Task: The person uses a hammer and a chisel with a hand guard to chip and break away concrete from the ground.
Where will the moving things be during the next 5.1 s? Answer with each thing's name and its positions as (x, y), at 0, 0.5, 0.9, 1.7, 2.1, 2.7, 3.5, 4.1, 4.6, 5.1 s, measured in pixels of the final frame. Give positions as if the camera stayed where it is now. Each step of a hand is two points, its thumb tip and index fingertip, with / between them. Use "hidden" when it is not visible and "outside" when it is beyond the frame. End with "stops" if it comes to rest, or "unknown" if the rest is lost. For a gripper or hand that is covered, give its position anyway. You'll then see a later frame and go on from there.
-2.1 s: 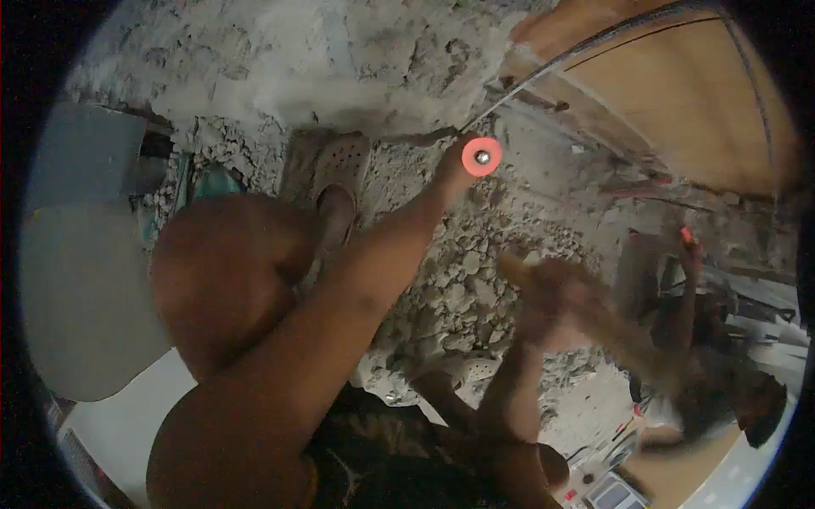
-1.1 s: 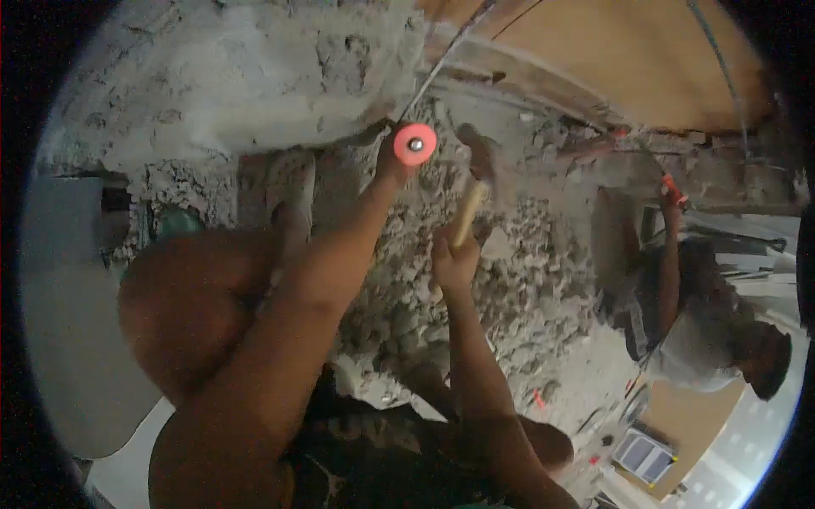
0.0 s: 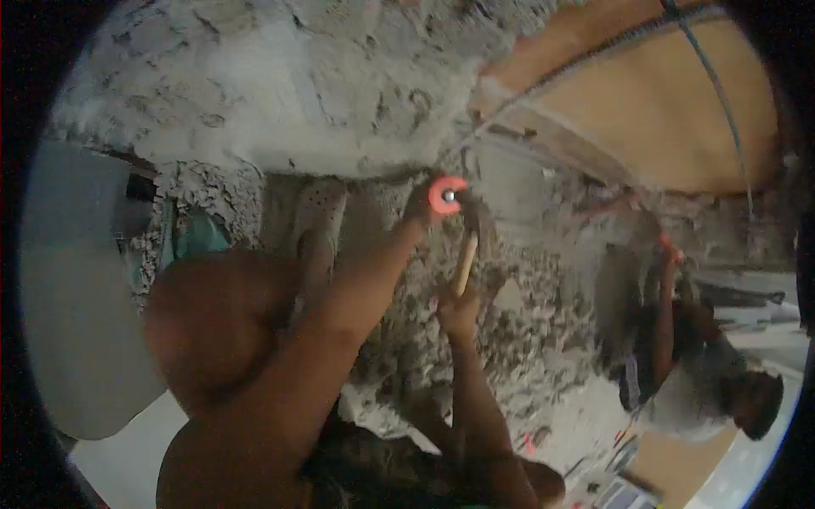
claw hammer with wooden handle: (467, 257) (453, 266) (463, 278) (436, 241) (564, 472) (594, 436) (505, 275) (433, 289) (447, 309) (493, 287)
chisel with orange hand guard: (446, 195) (445, 196) (444, 195) (440, 227) (440, 227) (440, 227) (440, 227) (401, 221) (398, 246) (404, 225)
left hand: (460, 200)/(460, 188) (456, 195)/(461, 178) (422, 218)/(414, 198) (295, 247)/(312, 209) (277, 263)/(304, 217) (326, 302)/(345, 240) (335, 293)/(345, 252) (411, 250)/(397, 241) (414, 262)/(403, 259) (418, 236)/(413, 238)
right hand: (443, 284)/(448, 285) (442, 278)/(448, 269) (445, 304)/(450, 300) (421, 272)/(426, 266) (534, 407)/(531, 384) (544, 380)/(544, 374) (488, 299)/(500, 292) (418, 303)/(419, 307) (442, 306)/(435, 317) (482, 297)/(482, 296)

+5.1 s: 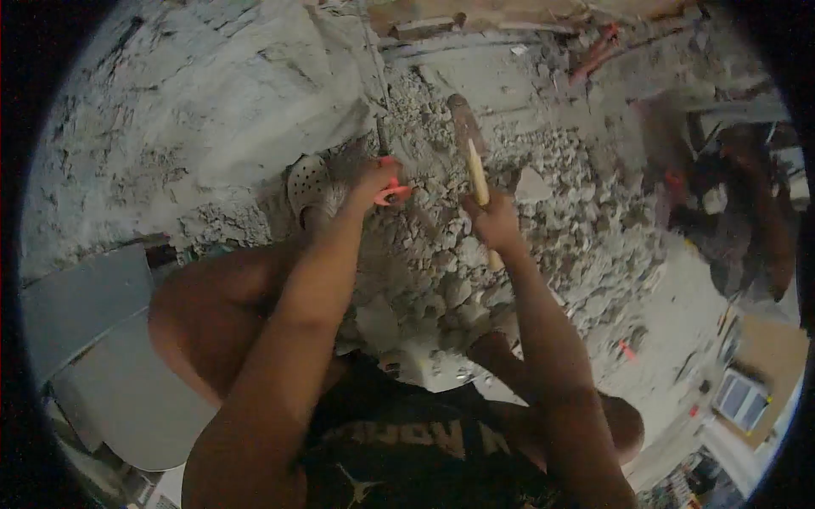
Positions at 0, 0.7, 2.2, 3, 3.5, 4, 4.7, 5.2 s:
claw hammer with wooden handle: (478, 176) (460, 253) (447, 208) (442, 277) (452, 256) (457, 209) (445, 260) (460, 233)
right hand: (467, 191)/(473, 191) (459, 253)/(478, 233) (450, 229)/(464, 217) (442, 282)/(455, 268) (445, 261)/(459, 245) (453, 248)/(469, 232) (451, 249)/(457, 236) (454, 234)/(471, 218)

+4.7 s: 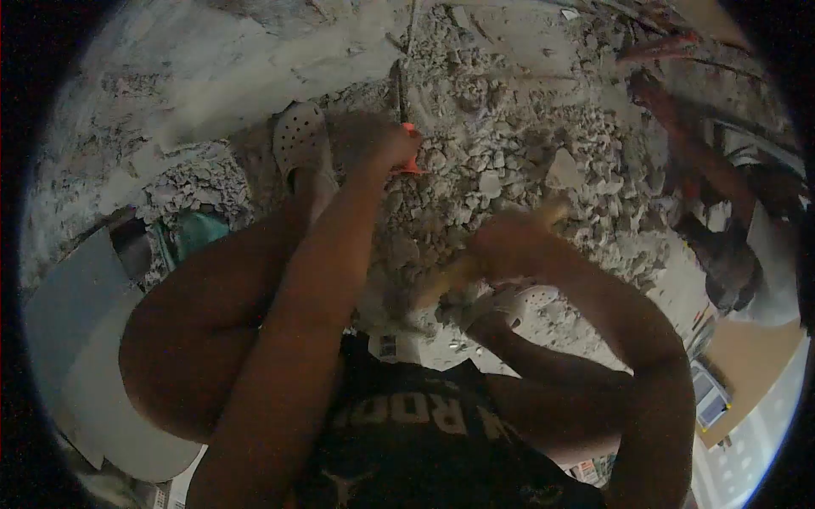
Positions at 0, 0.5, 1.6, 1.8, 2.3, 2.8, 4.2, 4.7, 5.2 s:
claw hammer with wooden handle: (474, 262) (490, 225) (470, 259) (481, 206) (476, 277) (485, 269) (451, 192) (463, 188) (481, 120)
chisel with orange hand guard: (407, 126) (403, 126) (403, 125) (411, 123) (403, 137) (347, 256) (320, 286) (350, 285) (344, 303)
left hand: (423, 135)/(412, 141) (416, 130)/(406, 133) (410, 134)/(399, 136) (420, 130)/(405, 135) (415, 148)/(413, 144) (329, 300)/(327, 251) (321, 327)/(311, 283) (331, 330)/(359, 245) (340, 327)/(326, 300)
right hand: (484, 252)/(489, 232) (484, 227)/(503, 207) (482, 256)/(486, 234) (483, 221)/(497, 203) (476, 293)/(485, 281) (487, 283)/(489, 269) (437, 207)/(442, 195) (457, 177)/(463, 176) (484, 108)/(482, 97)

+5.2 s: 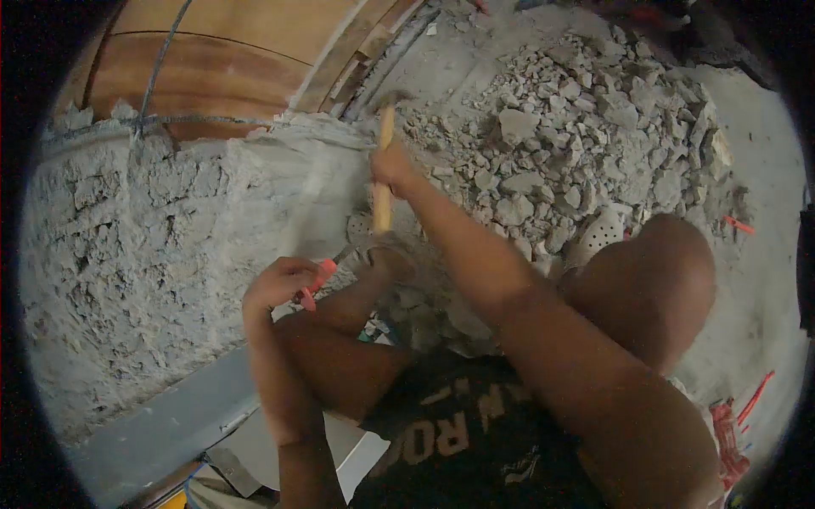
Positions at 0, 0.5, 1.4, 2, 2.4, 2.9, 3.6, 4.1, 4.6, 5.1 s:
claw hammer with wooden handle: (385, 159) (389, 135) (433, 193) (439, 194) stops
chisel with orange hand guard: (325, 270) (317, 254) (310, 274) (330, 275) (331, 277) (332, 277) (334, 276) (255, 214) (284, 213) (278, 209)
left hand: (317, 276)/(323, 274) (310, 254)/(308, 270) (327, 268)/(320, 269) (347, 278)/(338, 272) (350, 279)/(339, 275) (350, 279)/(342, 275) (348, 275)/(342, 272) (243, 262)/(250, 232) (272, 207)/(276, 197) (270, 207)/(272, 196)
right hand: (373, 155)/(377, 150) (370, 131)/(374, 132) (422, 191)/(427, 197) (426, 192)/(437, 195) (431, 195)/(438, 196) (435, 197)/(441, 201) (433, 194)/(440, 198) (429, 194)/(438, 199) (437, 201)/(447, 206) (436, 205)/(446, 211)

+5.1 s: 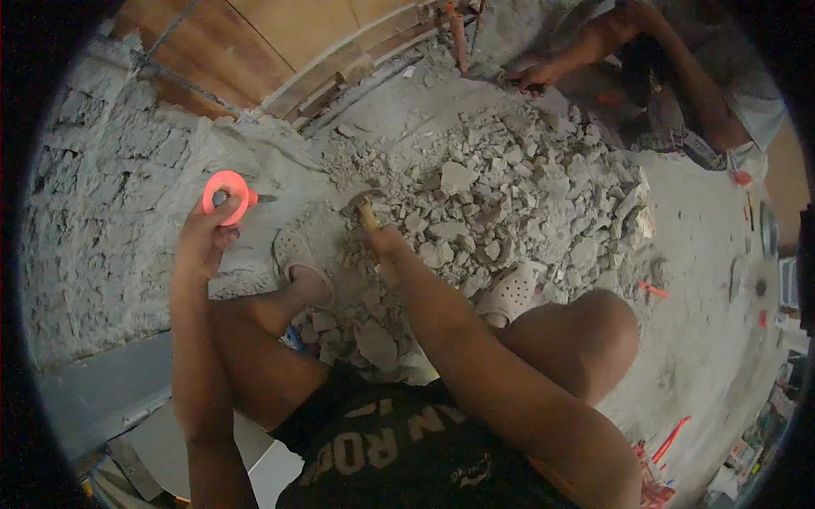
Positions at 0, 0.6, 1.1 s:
left hand: (232, 194)/(234, 184) (235, 202)/(232, 191) (240, 212)/(235, 195)

